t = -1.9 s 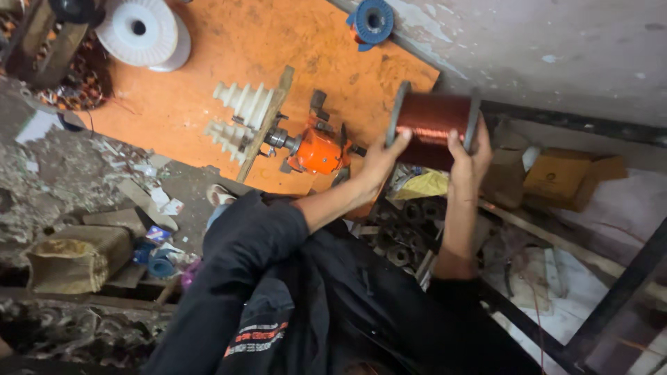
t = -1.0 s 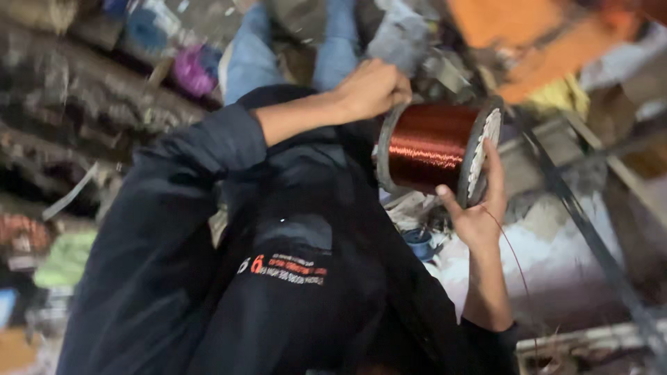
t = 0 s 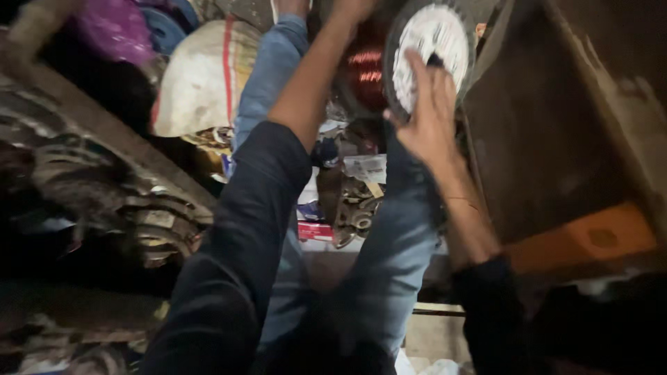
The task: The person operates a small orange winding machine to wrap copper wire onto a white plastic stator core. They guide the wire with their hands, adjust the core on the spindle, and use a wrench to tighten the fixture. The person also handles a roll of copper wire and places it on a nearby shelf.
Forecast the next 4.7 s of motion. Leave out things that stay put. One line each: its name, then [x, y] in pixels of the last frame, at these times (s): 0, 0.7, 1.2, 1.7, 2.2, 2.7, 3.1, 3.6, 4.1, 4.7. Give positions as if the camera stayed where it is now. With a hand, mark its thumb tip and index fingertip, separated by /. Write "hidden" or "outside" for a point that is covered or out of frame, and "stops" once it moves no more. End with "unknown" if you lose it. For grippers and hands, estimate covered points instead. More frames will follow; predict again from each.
large spool of copper wire: [412, 65] [466, 59] [365, 7] stops
right hand: [388, 118]/[412, 52] [439, 83]/[429, 59] [426, 173]/[421, 167] [519, 153]/[508, 151] outside outside outside outside outside outside

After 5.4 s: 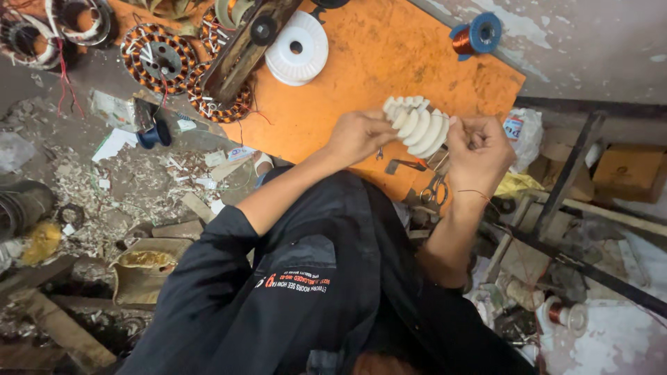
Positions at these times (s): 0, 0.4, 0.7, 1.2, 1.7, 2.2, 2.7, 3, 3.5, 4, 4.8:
white stepped winding form on wooden bar: [420, 127] [417, 126] [416, 128] [416, 125] [412, 115] [423, 119] [419, 120] [401, 115] [415, 84] stops
orange winding machine with hand crank: [456, 143] [456, 143] [456, 143] [456, 143] [456, 143] [456, 143] [456, 143] [456, 143] [461, 130] [461, 141] [459, 131]
left hand: [393, 138]/[399, 132] [395, 129]/[400, 120] [394, 123]/[399, 110] [390, 132]/[395, 124] [400, 104]/[391, 72] [410, 101]/[416, 103] [390, 124]/[399, 120] [381, 135]/[386, 128] [358, 161]/[364, 158] [356, 152]/[362, 149] [354, 154]/[360, 152]
right hand: [456, 118]/[463, 128] [455, 117]/[460, 124] [451, 116]/[457, 124] [454, 121]/[459, 131] [446, 120]/[453, 127] [399, 137]/[404, 136] [369, 158]/[369, 155] [433, 186]/[448, 178] [449, 164]/[460, 162] [516, 161]/[527, 161] [494, 108]/[502, 115]

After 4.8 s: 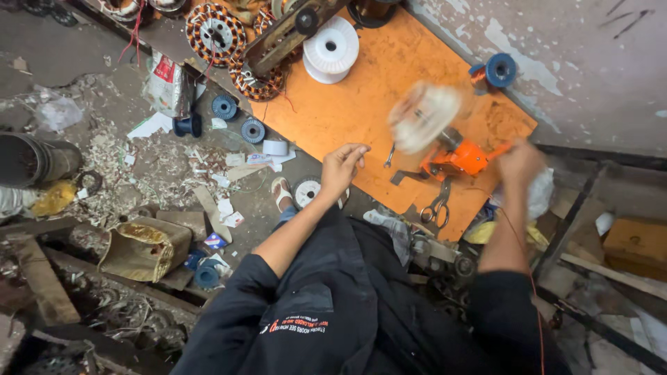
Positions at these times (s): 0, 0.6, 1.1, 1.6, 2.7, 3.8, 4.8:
white stepped winding form on wooden bar: [424, 118] [424, 118] [425, 114] [426, 115] [427, 119] [445, 125] [443, 122]
orange winding machine with hand crank: [462, 159] [461, 160] [459, 159] [460, 162] [458, 160] [476, 160] [494, 165]
left hand: [363, 150]/[369, 151] [361, 150]/[368, 151] [361, 149]/[368, 150] [363, 147]/[370, 148] [371, 146]/[376, 150] [279, 208]/[275, 209] [239, 235]/[243, 241]
right hand: [496, 142]/[502, 150] [482, 168]/[488, 160] [474, 171]/[474, 163] [458, 191]/[463, 188] [446, 216]/[454, 207] [453, 193]/[463, 182] [355, 198]/[345, 177]

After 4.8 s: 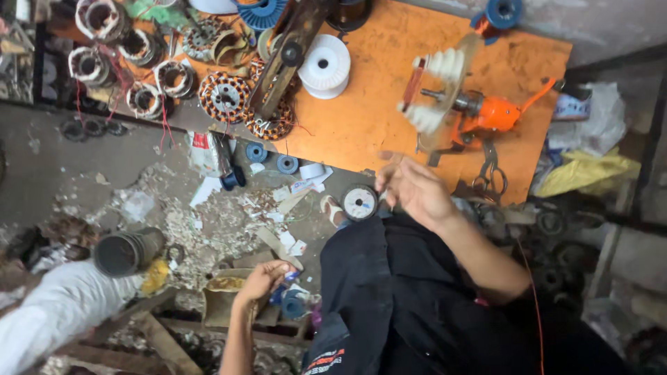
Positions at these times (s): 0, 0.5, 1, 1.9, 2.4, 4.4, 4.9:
white stepped winding form on wooden bar: [438, 92] [433, 100] [436, 91] [425, 98] [428, 99] [430, 98] [421, 98]
left hand: [291, 260]/[297, 264] [276, 284]/[281, 287] [268, 293]/[271, 293] [280, 293]/[286, 291] [273, 296]/[281, 296] [273, 298]/[277, 304] [271, 298]/[281, 306]
right hand: [378, 194]/[363, 177] [381, 201]/[360, 180] [404, 181]/[378, 172] [380, 208]/[358, 195] [409, 186]/[387, 179] [429, 174]/[391, 165] [357, 231]/[346, 218]

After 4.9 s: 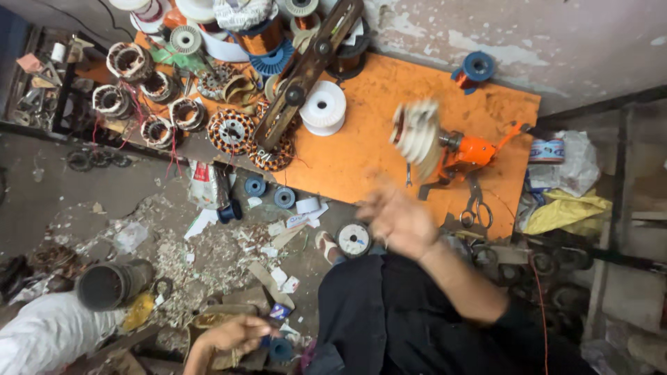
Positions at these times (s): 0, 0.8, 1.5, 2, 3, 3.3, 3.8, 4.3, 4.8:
left hand: [271, 327]/[280, 336] [311, 308]/[319, 313] [275, 332]/[286, 335] [273, 338]/[284, 339] [281, 334]/[285, 334] [329, 293]/[339, 289] [312, 315]/[324, 320] [312, 306]/[324, 309] [332, 291]/[340, 298]
right hand: [359, 257]/[348, 245] [327, 312]/[312, 302] [398, 211]/[370, 197] [405, 192]/[385, 198] [419, 189]/[387, 181] [328, 302]/[310, 293] [333, 313]/[313, 299] [330, 309]/[313, 299] [360, 293]/[328, 265]

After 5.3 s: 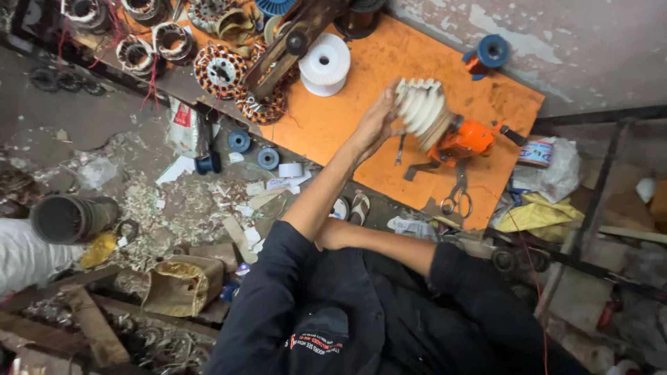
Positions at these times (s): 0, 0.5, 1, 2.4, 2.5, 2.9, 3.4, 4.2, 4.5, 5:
left hand: [387, 95]/[400, 83] [403, 109]/[397, 88] [378, 142]/[385, 137] [368, 150]/[375, 150] [369, 150]/[376, 149] [369, 148]/[376, 148] [370, 150]/[377, 148] [371, 147]/[377, 146] stops
right hand: [321, 247]/[323, 246] [320, 240]/[309, 236] [442, 206]/[438, 202] [524, 152]/[530, 158] [527, 131]/[537, 136] [458, 181]/[467, 174] [475, 137]/[480, 131] [521, 197]/[516, 187] [463, 156]/[464, 141] [477, 147]/[476, 140]

